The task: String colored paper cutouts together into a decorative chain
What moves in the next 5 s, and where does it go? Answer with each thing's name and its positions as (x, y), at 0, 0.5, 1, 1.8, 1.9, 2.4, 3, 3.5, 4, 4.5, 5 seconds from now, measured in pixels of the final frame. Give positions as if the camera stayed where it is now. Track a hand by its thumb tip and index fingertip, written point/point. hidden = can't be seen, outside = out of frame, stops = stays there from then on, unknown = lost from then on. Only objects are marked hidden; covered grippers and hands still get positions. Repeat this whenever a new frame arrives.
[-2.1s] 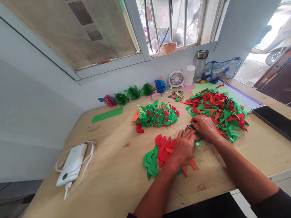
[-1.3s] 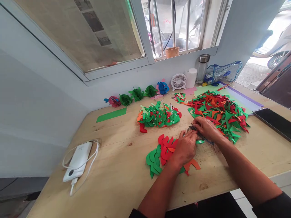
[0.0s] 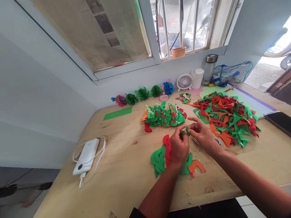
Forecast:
blue-handled thread snips: (217, 140) (217, 140) (217, 140) (217, 140) (217, 140) (217, 140) (217, 140) (217, 140) (217, 140) (204, 132) (204, 131)
left hand: (186, 133)/(186, 126) (184, 130)/(184, 129) (183, 130)/(183, 128) (184, 129)/(183, 128) (184, 129)/(183, 129) (183, 130)/(183, 129) (180, 127)/(186, 128) (191, 132)/(188, 134) (188, 132)/(188, 131) (185, 135)/(186, 130) (200, 145)/(201, 142)
right hand: (187, 129)/(187, 120) (186, 129)/(186, 120) (186, 129)/(185, 129) (187, 128)/(185, 129) (187, 128)/(185, 129) (188, 129)/(186, 127) (188, 127)/(189, 131) (190, 126)/(190, 131) (200, 118)/(198, 121) (204, 134)/(203, 129) (207, 135)/(203, 128)

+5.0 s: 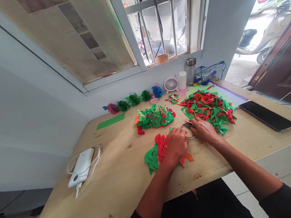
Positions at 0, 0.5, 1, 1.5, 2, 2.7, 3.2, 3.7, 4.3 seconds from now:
thin white tape roll: (188, 130) (189, 124) (182, 120) (182, 122) (183, 122) (184, 123) (186, 123) (181, 123) (182, 123)
blue-handled thread snips: (190, 125) (205, 118) (194, 113) (189, 114) (189, 115) (189, 115) (192, 115) (188, 117) (189, 117)
left hand: (187, 138)/(187, 135) (190, 133)/(192, 132) (183, 129)/(182, 130) (183, 132)/(183, 127) (185, 132)/(186, 130) (185, 133)/(186, 126) (185, 134)/(187, 128) (184, 133)/(186, 129) (183, 132)/(185, 126)
right hand: (193, 129)/(190, 123) (201, 113)/(200, 111) (188, 114)/(188, 118) (184, 117)/(187, 122) (187, 116)/(189, 124) (186, 118)/(186, 123) (188, 115)/(190, 122) (183, 124)/(188, 128) (185, 122)/(184, 123)

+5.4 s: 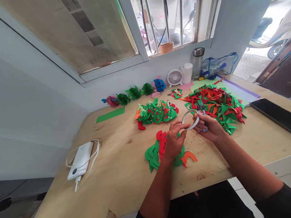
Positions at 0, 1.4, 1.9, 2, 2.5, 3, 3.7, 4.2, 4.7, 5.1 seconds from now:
thin white tape roll: (191, 119) (189, 120) (190, 121) (190, 121) (186, 120) (190, 123) (170, 113) (174, 116) (185, 120) (185, 126)
blue-handled thread snips: (201, 112) (200, 113) (200, 113) (200, 113) (200, 114) (200, 115) (195, 118) (192, 123) (196, 121) (201, 117)
left hand: (185, 132)/(190, 125) (187, 133)/(191, 125) (188, 133)/(191, 125) (187, 133)/(191, 125) (186, 133)/(189, 125) (192, 139)/(196, 131) (179, 129)/(176, 120) (183, 129)/(179, 119) (189, 132)/(184, 121) (187, 129)/(187, 123)
right hand: (198, 114)/(198, 119) (194, 115)/(195, 119) (195, 114)/(194, 118) (195, 115)/(193, 118) (194, 117)/(199, 125) (197, 114)/(199, 125) (186, 125)/(185, 127) (183, 129)/(181, 126) (185, 127)/(186, 128) (190, 122)/(190, 124)

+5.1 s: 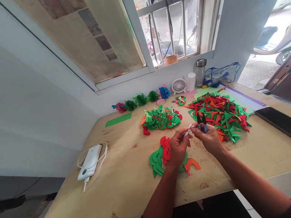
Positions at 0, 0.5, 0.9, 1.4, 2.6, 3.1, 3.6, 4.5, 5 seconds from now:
thin white tape roll: (187, 132) (183, 135) (183, 134) (179, 133) (177, 133) stops
blue-handled thread snips: (202, 124) (199, 126) (197, 125) (191, 129) (187, 129) (186, 129) (185, 128) (185, 130) (188, 131)
left hand: (189, 136)/(189, 129) (187, 135)/(187, 131) (185, 135)/(185, 131) (181, 134)/(181, 130) stops
right hand: (192, 128)/(192, 130) (191, 128)/(190, 130) (191, 126)/(193, 133) (191, 126)/(186, 135) (188, 128)/(185, 138) (187, 129)/(186, 138) (187, 130)/(187, 138) (185, 131)/(188, 139) (185, 132)/(189, 139)

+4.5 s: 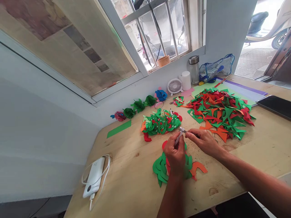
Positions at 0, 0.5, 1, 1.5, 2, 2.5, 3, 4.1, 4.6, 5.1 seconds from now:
thin white tape roll: (178, 139) (178, 139) (177, 139) (179, 140) (179, 140) (180, 137) (185, 136) (180, 137) stops
blue-handled thread snips: (186, 132) (189, 133) (188, 134) (187, 134) (188, 134) (191, 130) (194, 130) (189, 133) stops
left hand: (183, 138)/(181, 132) (181, 138)/(180, 133) (181, 138)/(180, 133) (184, 139)/(183, 133) (183, 139)/(183, 134) (184, 139)/(182, 133) (185, 138)/(184, 131) (175, 134)/(176, 132) stops

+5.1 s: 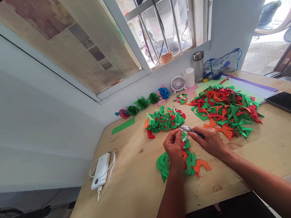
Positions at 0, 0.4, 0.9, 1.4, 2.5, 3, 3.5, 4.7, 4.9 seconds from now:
thin white tape roll: (184, 135) (185, 135) (184, 135) (185, 136) (186, 129) (201, 120) hidden (198, 130) (198, 130)
blue-handled thread snips: (192, 131) (193, 130) (192, 130) (192, 132) (199, 123) (205, 119) (194, 130) (187, 136) (188, 137)
left hand: (181, 131)/(181, 130) (181, 131)/(182, 130) (180, 132)/(181, 129) (181, 132)/(182, 129) (188, 131)/(185, 126) (206, 126)/(208, 125) (180, 130)/(180, 127) (180, 135)/(177, 130) (179, 136)/(177, 130)
right hand: (189, 134)/(193, 138) (190, 134)/(195, 138) (189, 135)/(193, 135) (189, 135)/(192, 135) (196, 128)/(200, 125) (203, 121)/(206, 121) (192, 134)/(196, 130) (187, 142)/(193, 137) (186, 142)/(193, 138)

